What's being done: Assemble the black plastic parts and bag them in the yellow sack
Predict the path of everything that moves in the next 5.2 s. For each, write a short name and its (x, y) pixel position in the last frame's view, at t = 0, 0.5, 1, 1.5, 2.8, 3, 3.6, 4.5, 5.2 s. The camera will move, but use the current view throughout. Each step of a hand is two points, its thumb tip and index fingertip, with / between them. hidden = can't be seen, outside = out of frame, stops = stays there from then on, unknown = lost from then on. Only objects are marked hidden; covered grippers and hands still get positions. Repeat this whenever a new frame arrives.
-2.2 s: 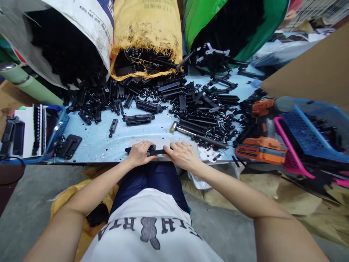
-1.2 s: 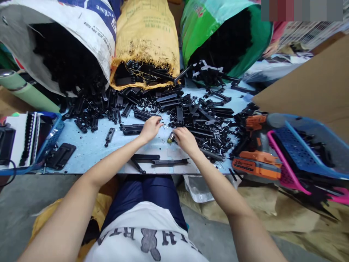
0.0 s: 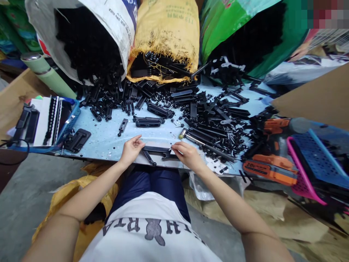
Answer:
black plastic folding stand: (156, 151) (163, 152) (160, 153) (156, 153) (150, 141) (150, 137) (148, 129) stops
black plastic folding stand: hidden hidden hidden hidden hidden hidden (144, 106) (151, 140) (152, 140)
black plastic folding stand: (160, 110) (160, 110) (160, 110) (160, 110) (150, 119) (146, 112) stops
black forked plastic arm: (173, 158) (176, 156) (173, 157) (178, 152) hidden hidden hidden hidden hidden
short black plastic link: (123, 127) (123, 127) (123, 127) (123, 127) (123, 127) (123, 127) (122, 122) (138, 143) (143, 143)
left hand: (146, 144)/(143, 137) (161, 160)/(163, 147) (158, 146)/(150, 148) (153, 145)/(145, 149) (153, 147)/(155, 137) (153, 142)/(152, 127) (123, 126)/(123, 122) (138, 145)/(140, 137) (146, 146)/(149, 135)
right hand: (174, 150)/(170, 149) (172, 160)/(169, 149) (169, 158)/(179, 156) (158, 160)/(161, 149) (151, 120)/(144, 117) (144, 108)/(138, 107) (141, 112)/(143, 100) (151, 148)/(145, 139) (152, 147)/(148, 132)

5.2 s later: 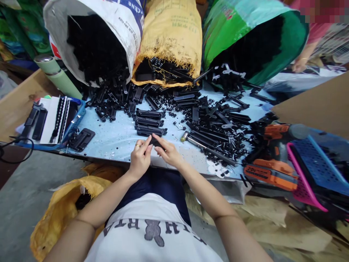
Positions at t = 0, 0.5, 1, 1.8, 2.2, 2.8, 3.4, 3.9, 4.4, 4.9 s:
black plastic folding stand: (155, 142) (150, 141) (156, 151) (149, 152) (149, 153) (156, 154) stops
left hand: (150, 146)/(153, 136) (148, 145)/(148, 135) (153, 151)/(158, 145) (162, 160)/(164, 150) (165, 164)/(161, 153) (174, 125)/(175, 126) (143, 150)/(140, 152) (141, 148)/(139, 151) (146, 152)/(142, 154) (143, 156)/(148, 151)
right hand: (155, 148)/(152, 134) (155, 146)/(154, 133) (216, 109)/(208, 106) (170, 164)/(173, 161) (172, 161)/(173, 157) (183, 128)/(181, 129) (171, 153)/(173, 154) (171, 150)/(171, 152) (168, 152)/(170, 153) (169, 159)/(167, 153)

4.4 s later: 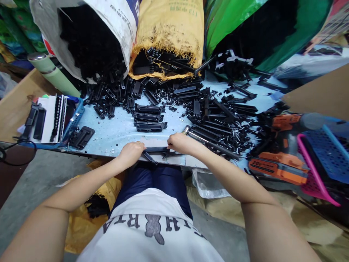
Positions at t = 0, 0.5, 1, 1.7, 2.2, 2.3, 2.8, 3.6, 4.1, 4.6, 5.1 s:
black plastic folding stand: (156, 150) (155, 150) (156, 150) (157, 150) (168, 161) (169, 182) (161, 151) (145, 132) stops
black plastic folding stand: hidden hidden hidden hidden hidden hidden hidden (165, 125) (158, 146) (167, 146) (171, 146)
black forked plastic arm: (174, 154) (174, 154) (179, 156) (182, 158) (181, 164) hidden hidden hidden hidden hidden hidden
short black plastic link: hidden hidden hidden hidden hidden hidden hidden hidden (124, 143) (154, 140) (155, 141)
left hand: (145, 148)/(141, 150) (142, 151)/(147, 146) (143, 146)/(143, 142) (146, 156)/(144, 159) (163, 159)/(154, 155) (158, 171)/(154, 169) (160, 162)/(161, 149) (112, 118)/(113, 117) (125, 144)/(123, 142) (157, 142)/(157, 138) (159, 142)/(162, 136)
right hand: (168, 148)/(170, 148) (169, 154)/(167, 148) (170, 160)/(167, 148) (145, 154)/(141, 146) (177, 165)/(184, 164) (184, 175)/(183, 176) (165, 126)/(166, 117) (170, 131)/(169, 124) (157, 151)/(155, 139) (165, 139)/(162, 132) (169, 142)/(164, 131)

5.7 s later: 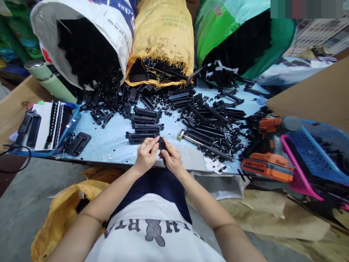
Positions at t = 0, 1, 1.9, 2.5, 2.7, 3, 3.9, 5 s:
black plastic folding stand: (163, 149) (151, 146) (150, 155) (149, 156) (149, 155) (156, 153) stops
black forked plastic arm: hidden hidden (171, 160) (170, 157) (171, 156) (178, 156) (177, 160) (177, 160)
left hand: (156, 145)/(159, 138) (150, 147)/(154, 145) (163, 165)/(161, 150) (163, 162)/(159, 152) (164, 162)/(159, 151) (171, 147)/(171, 137) (165, 117)/(166, 111) (157, 130)/(157, 128)
right hand: (161, 151)/(159, 137) (205, 129)/(201, 126) (169, 164)/(173, 160) (169, 159)/(172, 155) (169, 159)/(173, 154) (171, 161)/(175, 158) (185, 116)/(184, 114) (172, 132)/(169, 128)

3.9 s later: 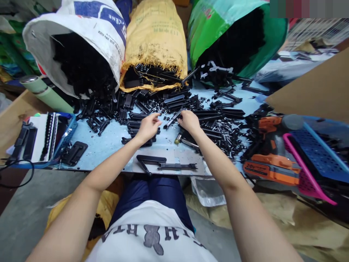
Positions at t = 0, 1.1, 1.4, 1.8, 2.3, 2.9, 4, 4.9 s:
black plastic folding stand: (152, 160) (152, 160) (152, 160) (150, 160) (150, 160) (152, 160) (153, 163) (169, 183)
left hand: (159, 123)/(160, 117) (150, 137)/(150, 135) (134, 152)/(132, 149) (137, 156)/(135, 151) (135, 156)/(136, 154) (133, 156)/(137, 159) (144, 168)/(143, 173) (158, 179)/(150, 174)
right hand: (180, 120)/(179, 118) (165, 138)/(164, 134) (166, 154)/(166, 152) (166, 158)/(165, 159) (165, 162)/(162, 162) (167, 163)/(161, 161) (139, 163)/(135, 156) (173, 189)/(181, 181)

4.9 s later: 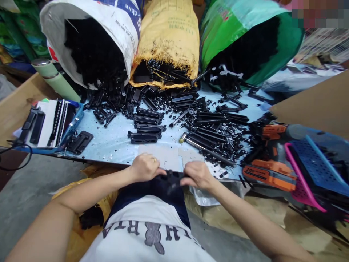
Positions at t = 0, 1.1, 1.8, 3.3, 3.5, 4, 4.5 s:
orange and grey cordless drill: (274, 153) (274, 153) (294, 142) (152, 104) (148, 109) (142, 119) (135, 130)
black plastic folding stand: (172, 179) (139, 153) stops
left hand: (166, 174)/(156, 169) (159, 135)/(146, 124) (164, 128)/(153, 118) (168, 140)/(159, 126) (164, 151)/(153, 134) (162, 154)/(154, 135) (162, 153)/(154, 135)
right hand: (180, 184)/(187, 178) (267, 146)/(278, 150) (261, 129)/(270, 130) (148, 116)/(151, 113) (146, 121)/(148, 118) (138, 131)/(141, 127) (132, 141)/(136, 135)

